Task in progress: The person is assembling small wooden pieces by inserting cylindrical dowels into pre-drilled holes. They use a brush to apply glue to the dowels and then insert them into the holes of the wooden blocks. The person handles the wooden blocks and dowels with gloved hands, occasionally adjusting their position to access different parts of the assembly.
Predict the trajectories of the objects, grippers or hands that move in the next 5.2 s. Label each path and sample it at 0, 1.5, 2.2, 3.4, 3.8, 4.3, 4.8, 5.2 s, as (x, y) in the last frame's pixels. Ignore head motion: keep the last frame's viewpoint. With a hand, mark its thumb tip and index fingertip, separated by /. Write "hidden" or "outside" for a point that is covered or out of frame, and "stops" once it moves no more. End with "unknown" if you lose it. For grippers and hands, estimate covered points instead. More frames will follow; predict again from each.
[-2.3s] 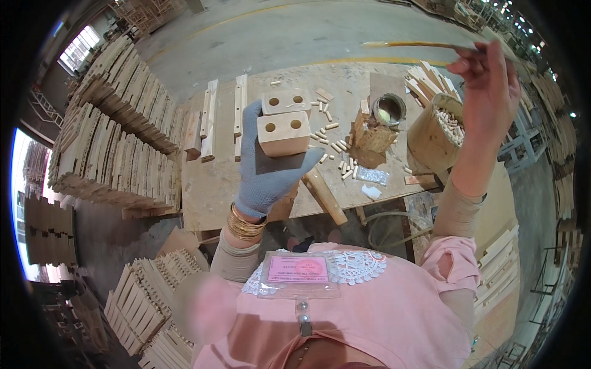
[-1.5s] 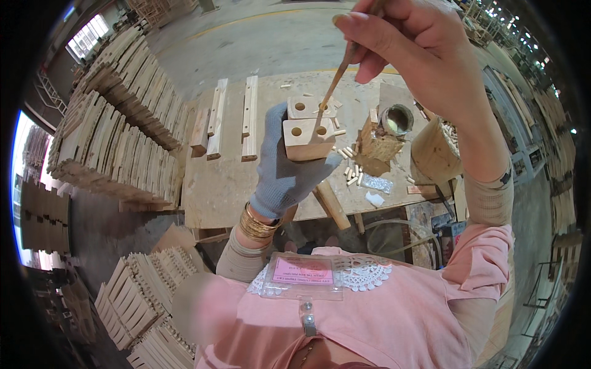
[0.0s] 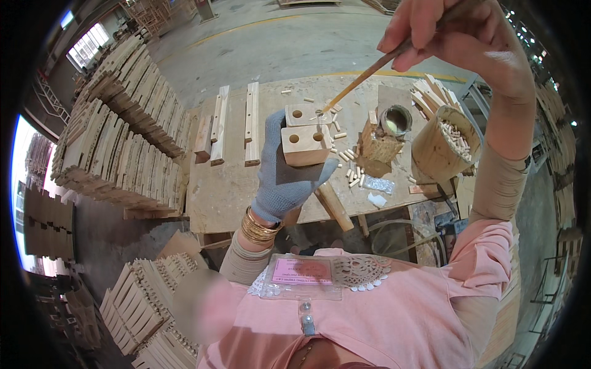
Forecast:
pair of wooden pieces with drilled ends: (306, 135) (270, 135) (273, 135) (273, 137) (278, 133) (308, 125) (243, 112) (233, 160)
thin glue applicator stick: (380, 64) (412, 113) (432, 111) (421, 125) (433, 119) (428, 113) (423, 108) (417, 120)
left hand: (336, 165)/(302, 118) (307, 158)/(269, 120) (308, 160)/(271, 120) (311, 161)/(272, 122) (319, 160)/(280, 122) (332, 153)/(295, 109) (284, 131)/(253, 101) (247, 100)/(234, 91)
right hand: (446, 53)/(433, 42) (419, 103)/(414, 111) (442, 104)/(437, 106) (434, 113)/(428, 120) (443, 113)/(436, 117) (415, 111)/(413, 112) (420, 106)/(417, 107) (418, 118)/(416, 118)

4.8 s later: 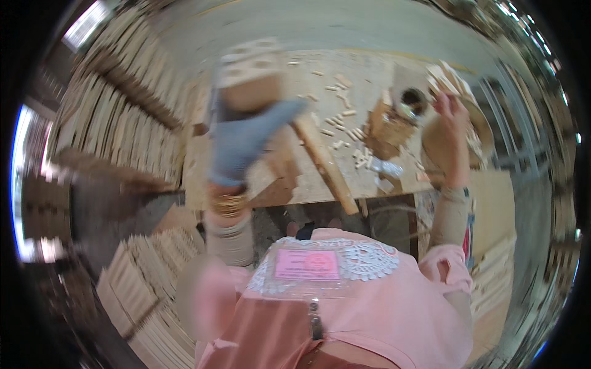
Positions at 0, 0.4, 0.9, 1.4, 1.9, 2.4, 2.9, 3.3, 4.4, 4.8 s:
pair of wooden pieces with drilled ends: (251, 81) (235, 133) (253, 117) (293, 96) stops
thin glue applicator stick: (441, 96) (435, 107) (432, 112) (423, 137) (437, 150) (427, 144) (422, 134) (421, 138) (425, 152) (442, 148)
glue can on a square board: (412, 101) (412, 101) (412, 101) (415, 106) (421, 109) (421, 110) (424, 110) (420, 111) (419, 110) (415, 107)
left hand: (298, 105)/(262, 69) (252, 69)/(239, 59) (275, 58)/(259, 44) (405, 79)/(402, 76) (409, 79)/(407, 75) (411, 81)/(408, 75) (409, 79)/(407, 74) (403, 76)/(401, 72) stops
right hand: (439, 94)/(434, 93) (436, 106)/(433, 105) (429, 111)/(428, 109) (419, 129)/(420, 126) (429, 140)/(430, 137) (427, 141)/(428, 136) (419, 134)/(420, 131) (419, 136)/(420, 134) (422, 165)/(423, 154) (442, 164)/(440, 158)

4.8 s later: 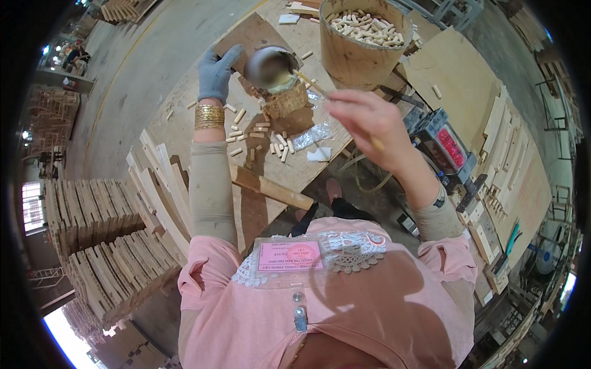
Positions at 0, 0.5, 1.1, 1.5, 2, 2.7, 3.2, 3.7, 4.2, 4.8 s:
thin glue applicator stick: (328, 96) (297, 30) (285, 37) (306, 46) (321, 73) (274, 204) (299, 312) (326, 273) (330, 224) (326, 192)
glue can on a square board: (272, 69) (275, 68) (271, 70) (276, 68) (266, 65) (210, 200) (267, 296) (295, 257) (306, 222) (308, 192)
left hand: (238, 47)/(235, 44) (236, 46)/(234, 42) (233, 47)/(233, 47) (236, 46)/(234, 44) (225, 51)/(221, 45) (172, 208)/(164, 201) (251, 311)/(243, 306) (272, 267)/(268, 263) (287, 228)/(284, 226) (295, 189)/(294, 187)
right hand: (343, 116)/(335, 109) (287, 31)/(290, 34) (277, 39)/(276, 48) (289, 53)/(292, 53) (318, 75)/(313, 70) (287, 208)/(272, 212) (306, 314)/(301, 311) (335, 277)/(330, 274) (343, 226)/(339, 223) (333, 190)/(331, 188)

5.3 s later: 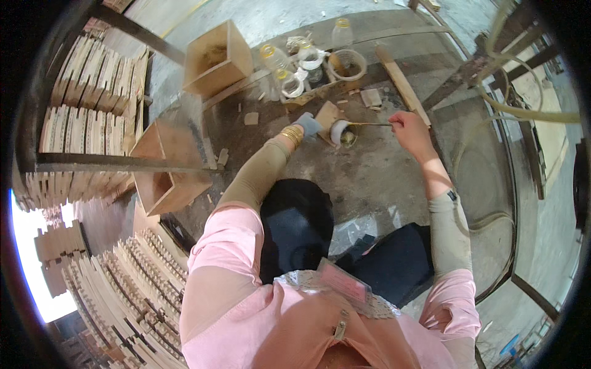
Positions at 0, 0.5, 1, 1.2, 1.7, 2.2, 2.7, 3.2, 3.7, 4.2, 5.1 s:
thin glue applicator stick: (371, 124) (376, 125) (370, 141) (360, 146) (346, 157) (339, 161) (344, 146) (367, 133) (386, 119) (384, 123) (391, 122)
clear plastic bag with yellowish glue residue: hidden hidden hidden hidden hidden (211, 47) (197, 56) (261, 121) stops
left hand: (326, 125)/(319, 118) (225, 85)/(224, 85) (207, 56)/(208, 51) (214, 49)/(216, 43) (217, 55)/(223, 48) (214, 51)/(215, 48) (174, 44)/(176, 53) (250, 125)/(246, 126) (311, 120)/(318, 111) (361, 103)/(368, 94) (362, 101)/(368, 93)
right hand: (397, 122)/(393, 119) (400, 131)/(399, 126) (393, 154)/(393, 151) (381, 162)/(382, 159) (360, 173)/(362, 171) (353, 178)/(354, 175) (356, 165)/(357, 161) (375, 157)/(376, 155) (389, 128)/(387, 130) (387, 132)/(388, 131) (400, 133)/(402, 135)

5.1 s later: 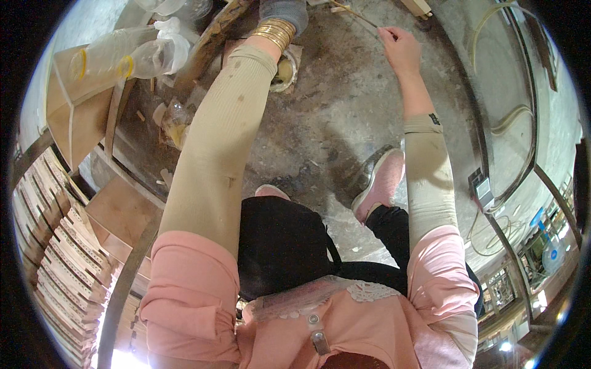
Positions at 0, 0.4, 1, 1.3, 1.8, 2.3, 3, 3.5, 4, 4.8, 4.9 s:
thin glue applicator stick: (358, 16) (385, 42) (378, 62) (374, 82) stops
clear plastic bag with yellowish glue residue: (175, 124) (175, 124) (175, 124) (175, 124) (188, 158) stops
flat orange wooden spatula: hidden hidden hidden hidden hidden hidden outside outside outside (276, 86) (278, 97)
left hand: (298, 3)/outside outside (221, 127)/(208, 107) (178, 155)/(162, 151) (177, 179)/(162, 159) (196, 167)/(195, 162) (172, 160)/(169, 152) (111, 36)/(113, 27) (121, 13)/(127, 6) (237, 145)/(232, 138) (239, 146)/(232, 139)
right hand: (381, 29)/(384, 30) (405, 65)/(410, 59) (390, 86)/(404, 73) (292, 86)/(292, 72) (223, 149)/(218, 138) outside outside outside outside (310, 99)/(313, 105) (310, 112)/(312, 119)

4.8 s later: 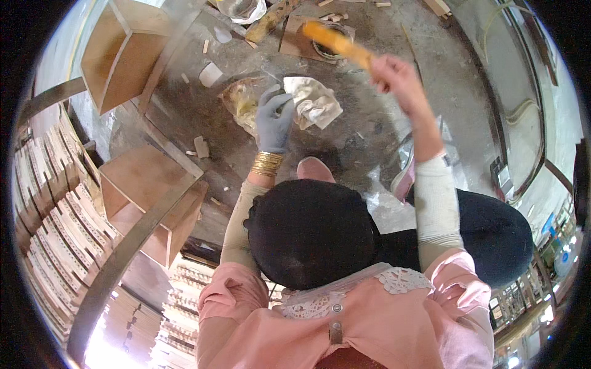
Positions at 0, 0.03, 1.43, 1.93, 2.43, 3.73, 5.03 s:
glue can on a square board: (330, 42) (330, 42) (330, 42) (330, 42) (339, 40) (349, 44) (345, 38)
crumpled white rag: (312, 101) (314, 104) (309, 84) stops
flat orange wooden spatula: (342, 46) (341, 57) (375, 44) (343, 25) (366, 44) (361, 57) (351, 70)
left hand: (292, 103)/(287, 96) (293, 105)/(287, 98) (265, 96)/(256, 87) (288, 46)/(272, 40) (303, 25)/(291, 16) (317, 15)/(316, 2) (307, 16)/(292, 7)
right hand: (372, 58)/(371, 67) (370, 71)/(368, 81) (410, 52)/(405, 44) (359, 17)/(358, 15) (387, 45)/(380, 40) (373, 66)/(365, 57) (363, 78)/(353, 70)

